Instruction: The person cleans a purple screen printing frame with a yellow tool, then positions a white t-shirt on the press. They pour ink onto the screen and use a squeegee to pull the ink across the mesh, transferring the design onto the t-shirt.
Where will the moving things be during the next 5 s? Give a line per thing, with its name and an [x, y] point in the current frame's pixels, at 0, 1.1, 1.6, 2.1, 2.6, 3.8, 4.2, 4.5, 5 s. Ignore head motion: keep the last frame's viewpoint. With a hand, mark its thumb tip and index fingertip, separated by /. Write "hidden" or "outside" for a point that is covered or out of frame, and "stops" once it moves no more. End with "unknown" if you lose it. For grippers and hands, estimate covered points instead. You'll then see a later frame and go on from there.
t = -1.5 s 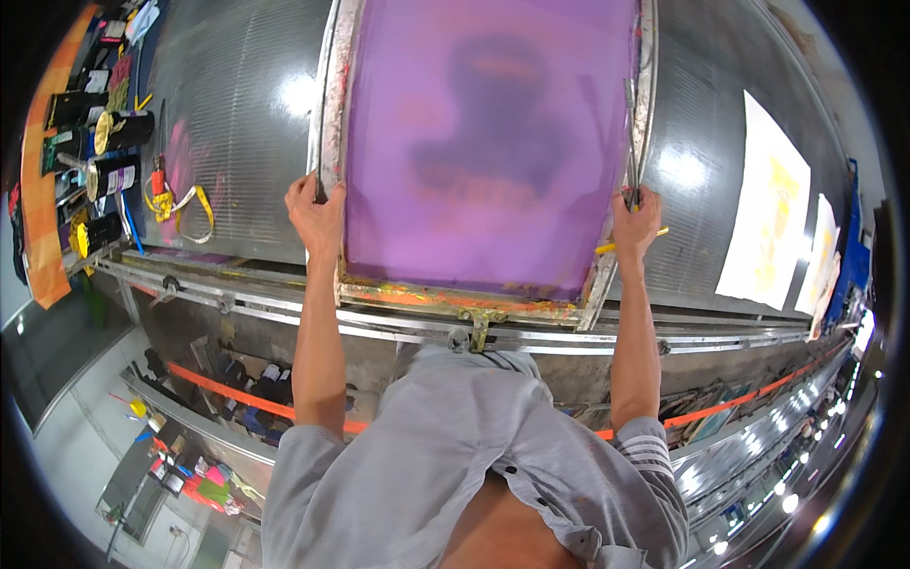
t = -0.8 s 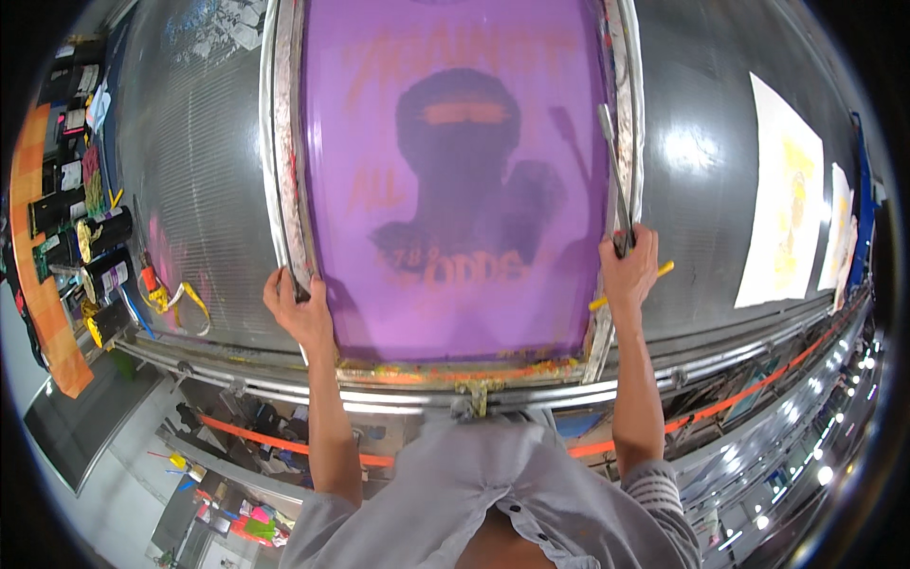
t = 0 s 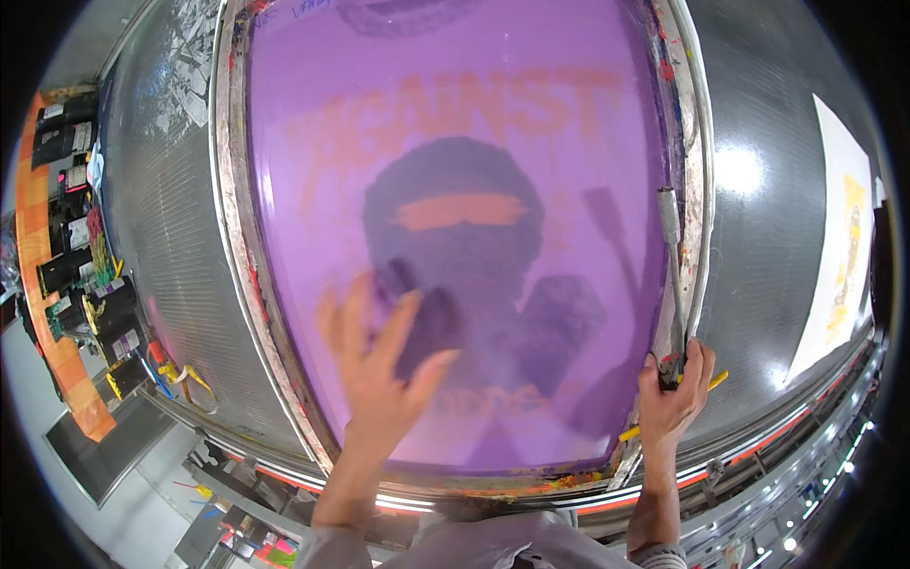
purple screen printing frame: [458, 235] [456, 233] [453, 239] [449, 235] [456, 234] [383, 509] [366, 535] [373, 526] [431, 326]
yellow T-handle socket wrench: [678, 313] [686, 333] [684, 333] [686, 335] [688, 322] outside hidden outside [677, 301]
left hand: [443, 354]/[404, 297] [544, 312]/[523, 205] [540, 319]/[527, 228] [555, 346]/[532, 254] [571, 343]/[549, 235] [308, 480]/[309, 454] [297, 493]/[290, 460] [298, 480]/[289, 450] [353, 415]/[340, 406]
right hand: [653, 365]/[691, 340] [655, 378]/[695, 351] [654, 377]/[694, 353] [653, 377]/[694, 354] [662, 373]/[695, 350] outside outside outside [658, 347]/[690, 343]

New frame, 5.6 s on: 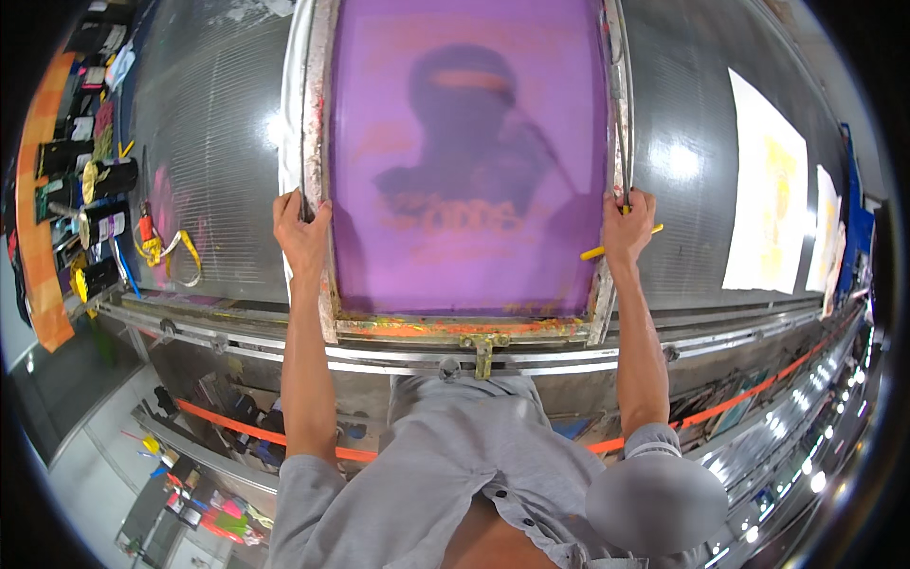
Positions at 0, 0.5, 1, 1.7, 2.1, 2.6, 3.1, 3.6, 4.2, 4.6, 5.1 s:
purple screen printing frame: [466, 135] [469, 150] [470, 131] [459, 120] [455, 123] [449, 130] [444, 138] [449, 155] [457, 154] [458, 154] [462, 147]
yellow T-handle socket wrench: [624, 171] [630, 178] [670, 203] [672, 211] [677, 216] [679, 219] [678, 225] [681, 214] [683, 216] [685, 212] [682, 206]
left hand: [326, 200]/[303, 189] [315, 212]/[288, 198] [311, 220]/[281, 200] [515, 173]/[518, 109] [520, 173]/[517, 111] [518, 172]/[526, 110] [505, 149]/[498, 83] [461, 128]/[429, 62] [494, 141]/[488, 79] unknown
right hand: [610, 196]/[623, 203] [610, 206]/[624, 212] [624, 206]/[628, 229] [631, 225]/[631, 239] [629, 232]/[630, 237] [633, 235]/[632, 240] [632, 244]/[633, 249] [628, 241]/[635, 244] [630, 241]/[636, 250] [631, 240]/[637, 250] [634, 234]/[636, 243]

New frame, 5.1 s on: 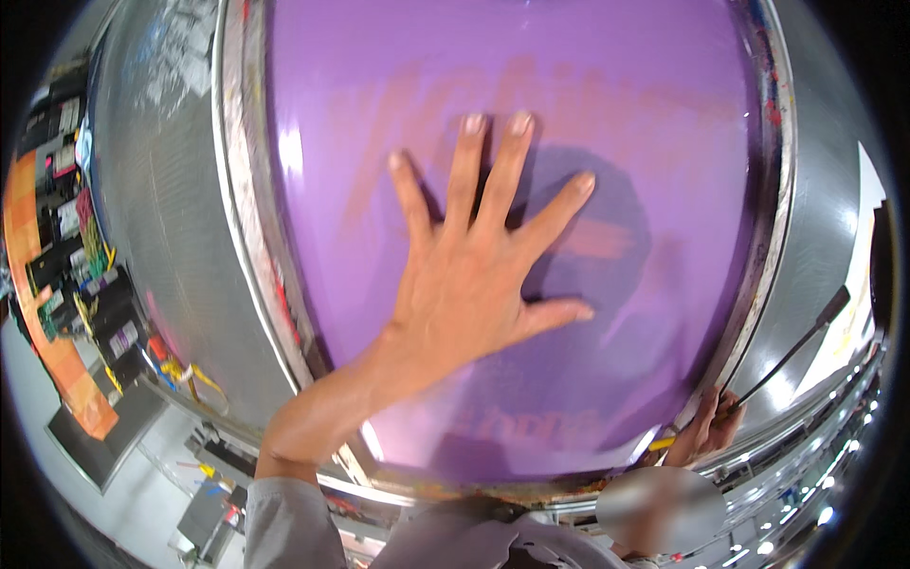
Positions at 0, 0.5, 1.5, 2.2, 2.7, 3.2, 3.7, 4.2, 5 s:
purple screen printing frame: [519, 228] [549, 250] [557, 246] [576, 232] [573, 236] [553, 250] [513, 376] [421, 551] [509, 387]
yellow T-handle socket wrench: [779, 367] [780, 360] [780, 348] [792, 334] [788, 342] [739, 338] [602, 512] outside [761, 374]
left hand: [570, 315]/[578, 186] [410, 373]/[380, 332] [522, 446]/[469, 383] [534, 456]/[492, 386] [523, 465]/[466, 393] [440, 445]/[406, 417] [373, 426]/[356, 416] [341, 497]/[333, 467] [375, 422]/[354, 405]
right hand: [718, 391]/[716, 399] [728, 375]/[722, 386] [734, 367]/[724, 385] [742, 364]/[738, 368] [744, 365]/[735, 375] [737, 344]/[726, 351] [628, 545]/[644, 529] outside [725, 409]/[746, 399]

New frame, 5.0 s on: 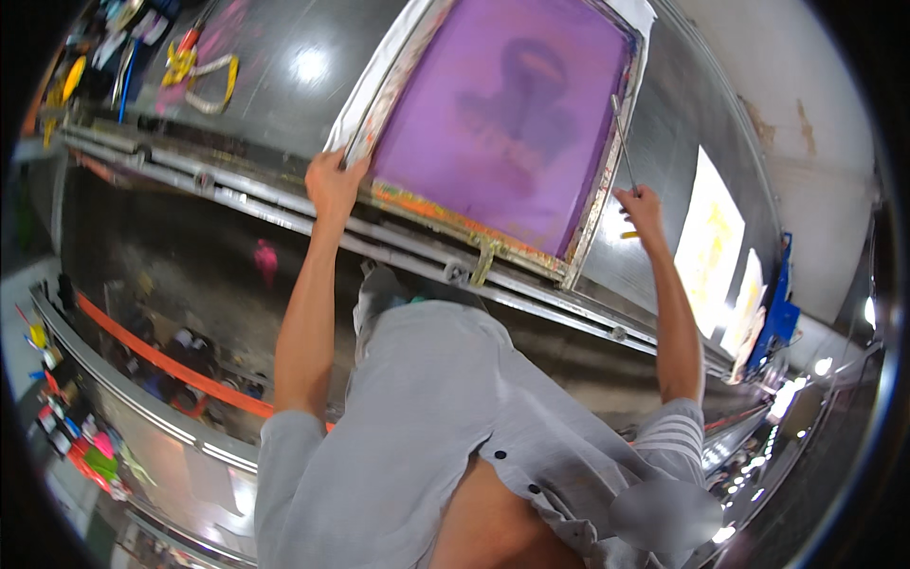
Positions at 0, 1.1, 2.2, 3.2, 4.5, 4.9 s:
purple screen printing frame: [509, 114] [499, 117] [530, 85] [517, 85] [512, 96] [513, 102]
yellow T-handle socket wrench: [628, 164] [623, 152] [647, 183] [645, 190] [640, 169] [626, 165]
left hand: [367, 161]/[347, 151] [378, 90]/[359, 72] [539, 157]/[547, 119] [538, 134]/[546, 97] [483, 141]/[488, 104] [359, 266]/[316, 243]
right hand: [614, 189]/[626, 201] [594, 192]/[606, 197] [624, 219]/[612, 223] [618, 228]/[611, 228] [607, 192]/[603, 202] [611, 175]/[612, 180]

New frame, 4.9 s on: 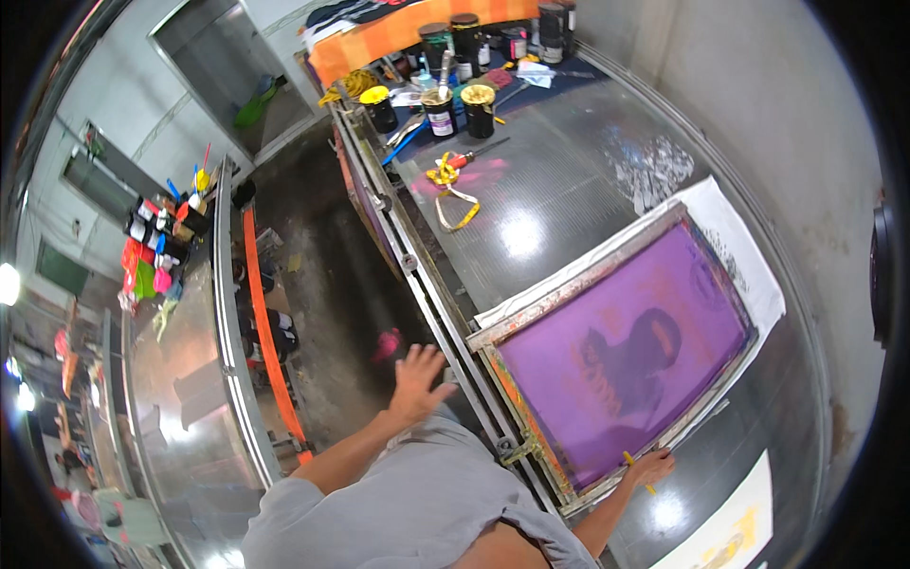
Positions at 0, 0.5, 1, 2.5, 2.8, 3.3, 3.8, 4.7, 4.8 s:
yellow T-handle socket wrench: [680, 441] [525, 247] [501, 215] stops
black can of tan ink: [439, 112] [439, 112] [448, 121] [553, 329] [534, 277] [533, 311] [564, 332] [605, 368] [604, 363]
long ink spatula: [445, 74] [445, 74] [445, 74] [520, 381] [537, 381] [585, 440] [585, 467] [553, 429] [556, 430]
left hand: [452, 389]/[440, 354] [393, 203]/[430, 211] [429, 130]/[456, 129] [537, 278]/[544, 276] [497, 233]/[511, 224] [498, 268]/[513, 263] [537, 282]/[549, 281] [576, 304]/[594, 298] [574, 300]/[592, 294]
right hand: [669, 448]/[668, 454] [534, 269]/[537, 266] [525, 280]/[530, 279] [536, 429]/[530, 431] [555, 441]/[546, 436] [579, 480]/[587, 459] [571, 500]/[583, 486] [559, 479]/[553, 463] [560, 483]/[556, 467]

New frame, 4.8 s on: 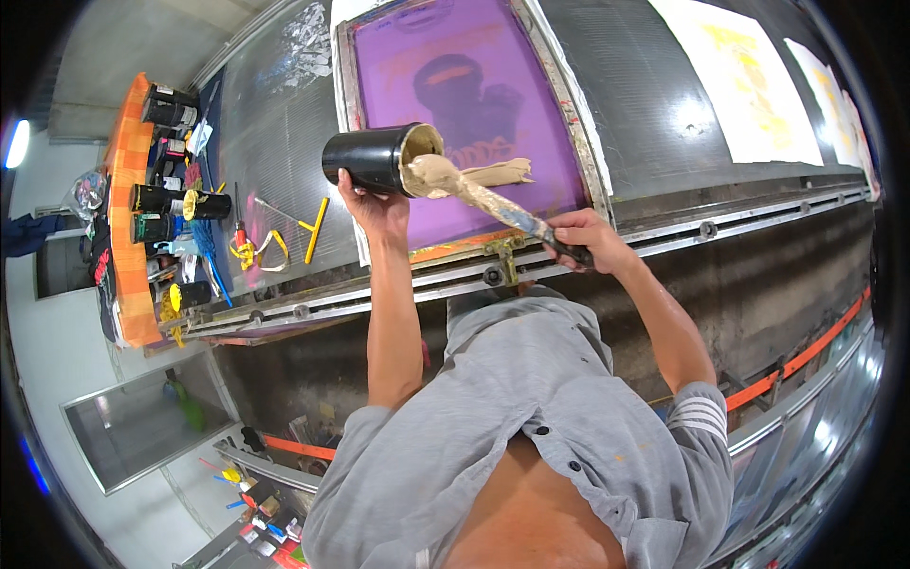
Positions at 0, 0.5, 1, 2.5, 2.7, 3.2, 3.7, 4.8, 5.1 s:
black can of tan ink: [381, 159] [366, 200] [302, 236] [205, 261] [208, 265] [208, 265] [208, 265] [208, 265] hidden
long ink spatula: [512, 215] [572, 207] [444, 237] hidden [177, 248] [177, 248] [177, 248] [177, 248] hidden
left hand: [343, 172]/[355, 148] [331, 218]/[338, 201] [279, 255]/[287, 236] [238, 261]/[241, 233] [245, 260]/[254, 235] [198, 358]/[202, 348] [278, 443]/[280, 438] [187, 379]/[191, 375] [166, 376]/[168, 373]
right hand: [556, 231]/[539, 230] [586, 252]/[586, 229] [460, 272]/[454, 250] [370, 168]/[375, 177] [348, 186]/[355, 194] [256, 325]/[264, 324] [267, 403]/[273, 401] [193, 375]/[198, 373] [192, 378]/[197, 377]

